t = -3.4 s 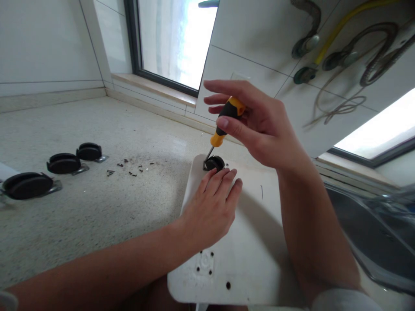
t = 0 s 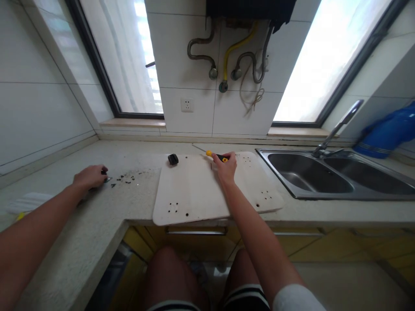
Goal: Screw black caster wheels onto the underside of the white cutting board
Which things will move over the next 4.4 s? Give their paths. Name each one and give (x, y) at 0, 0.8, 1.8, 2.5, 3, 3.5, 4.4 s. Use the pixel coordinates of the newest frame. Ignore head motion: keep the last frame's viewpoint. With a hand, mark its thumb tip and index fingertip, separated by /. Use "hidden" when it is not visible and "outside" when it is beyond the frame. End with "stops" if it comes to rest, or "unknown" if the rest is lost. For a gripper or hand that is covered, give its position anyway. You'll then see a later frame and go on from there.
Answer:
yellow and black screwdriver: (213, 155) (213, 154) (213, 155) (213, 154) (213, 153) (214, 152) (203, 160)
black caster wheel: (103, 172) (168, 203) (167, 207) stops
small dark screw: hidden hidden hidden hidden hidden (139, 173) (167, 163)
left hand: (124, 168)/(113, 170) (173, 205)/(174, 196) (177, 211)/(177, 190) (135, 176)/(131, 179) (133, 176)/(131, 178) (137, 178)/(135, 178) (169, 170)/(164, 166)

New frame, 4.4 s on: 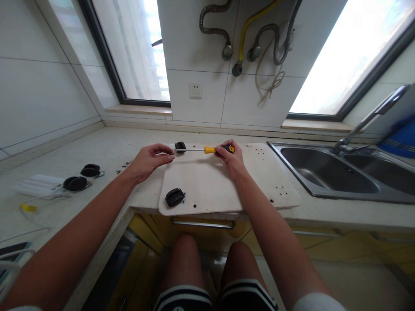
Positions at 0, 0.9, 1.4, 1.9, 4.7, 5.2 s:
yellow and black screwdriver: (213, 149) (212, 151) (212, 150) (224, 142) hidden hidden
black caster wheel: (175, 198) (175, 198) (175, 198) (174, 198) (167, 212) (170, 204)
small dark screw: (175, 151) (175, 153) (177, 150) (184, 137) hidden hidden
left hand: (177, 158)/(171, 154) (178, 156)/(170, 150) (179, 155)/(173, 145) (181, 206)/(179, 183) (178, 206)/(172, 201) (178, 204)/(175, 193)
right hand: (220, 143)/(219, 141) (220, 144)/(218, 143) (221, 142)/(218, 142) (230, 135)/(235, 139) unknown

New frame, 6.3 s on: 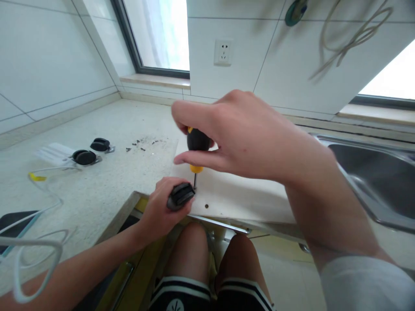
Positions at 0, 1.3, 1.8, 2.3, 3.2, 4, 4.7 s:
yellow and black screwdriver: (198, 147) (197, 175) (194, 176) (189, 175) (201, 171) (190, 171) (219, 152)
black caster wheel: (182, 195) (187, 186) stops
right hand: (180, 155)/(180, 136) (176, 178)/(187, 152) (172, 184)/(180, 148) (171, 181)/(171, 156) (184, 153)/(204, 138) (173, 177)/(171, 147) (215, 93)/(239, 116)

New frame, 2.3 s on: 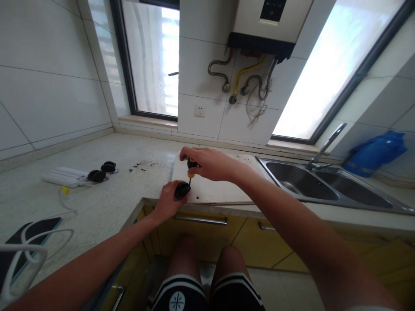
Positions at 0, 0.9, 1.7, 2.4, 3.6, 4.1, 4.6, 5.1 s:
yellow and black screwdriver: (192, 169) (196, 169) (193, 167) (205, 156) (218, 164) (220, 164) (247, 205) (256, 223)
small dark screw: hidden hidden hidden hidden hidden (164, 159) (202, 195) (209, 205)
left hand: (187, 192)/(185, 185) (187, 191)/(185, 185) (187, 192)/(185, 186) (188, 192)/(185, 185) (153, 163)/(150, 164) (164, 158)/(163, 159) (201, 195)/(200, 192) (208, 205)/(210, 205)
right hand: (183, 172)/(183, 161) (189, 160)/(197, 154) (185, 169)/(184, 157) (203, 137)/(211, 144) (225, 153)/(225, 154) (228, 152)/(227, 154) (271, 198)/(256, 202) (285, 222)/(272, 224)

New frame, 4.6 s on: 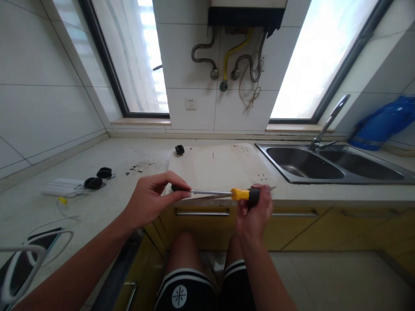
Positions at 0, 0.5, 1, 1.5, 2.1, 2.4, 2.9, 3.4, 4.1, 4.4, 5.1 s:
yellow and black screwdriver: (244, 194) (253, 212) (247, 205) (216, 194) (191, 172) (185, 170) (183, 168) (174, 173) (178, 176) (185, 172) (186, 169)
small dark screw: (191, 191) (198, 200) (201, 182) (184, 190) hidden hidden hidden hidden hidden hidden hidden
left hand: (191, 191)/(188, 188) (197, 200)/(199, 200) (193, 193)/(190, 176) (178, 191)/(178, 181) stops
right hand: (267, 185)/(253, 190) (282, 209)/(270, 212) (270, 204)/(260, 209) (224, 188)/(228, 189) (182, 160)/(194, 163) (179, 168)/(180, 159) (173, 171)/(175, 157) (168, 183)/(169, 170) (171, 182)/(175, 172) (179, 178)/(188, 166) (181, 172)/(184, 160)

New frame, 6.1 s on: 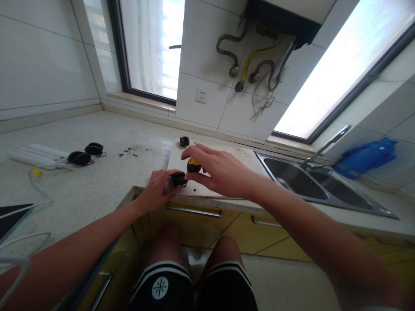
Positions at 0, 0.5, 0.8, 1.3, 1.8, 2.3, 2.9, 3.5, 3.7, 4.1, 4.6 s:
yellow and black screwdriver: (193, 168) (191, 171) (196, 170) (197, 170) (196, 169) (194, 169) (197, 170) (200, 173) (198, 173) (198, 176) (200, 177)
right hand: (184, 176)/(182, 164) (181, 173)/(189, 164) (185, 165)/(189, 158) (197, 169)/(192, 145) (197, 171)/(191, 146) (197, 168)/(192, 154) (200, 168)/(201, 156) (198, 176)/(201, 153) (191, 179)/(198, 162) (199, 179)/(199, 157) (194, 185)/(205, 169)

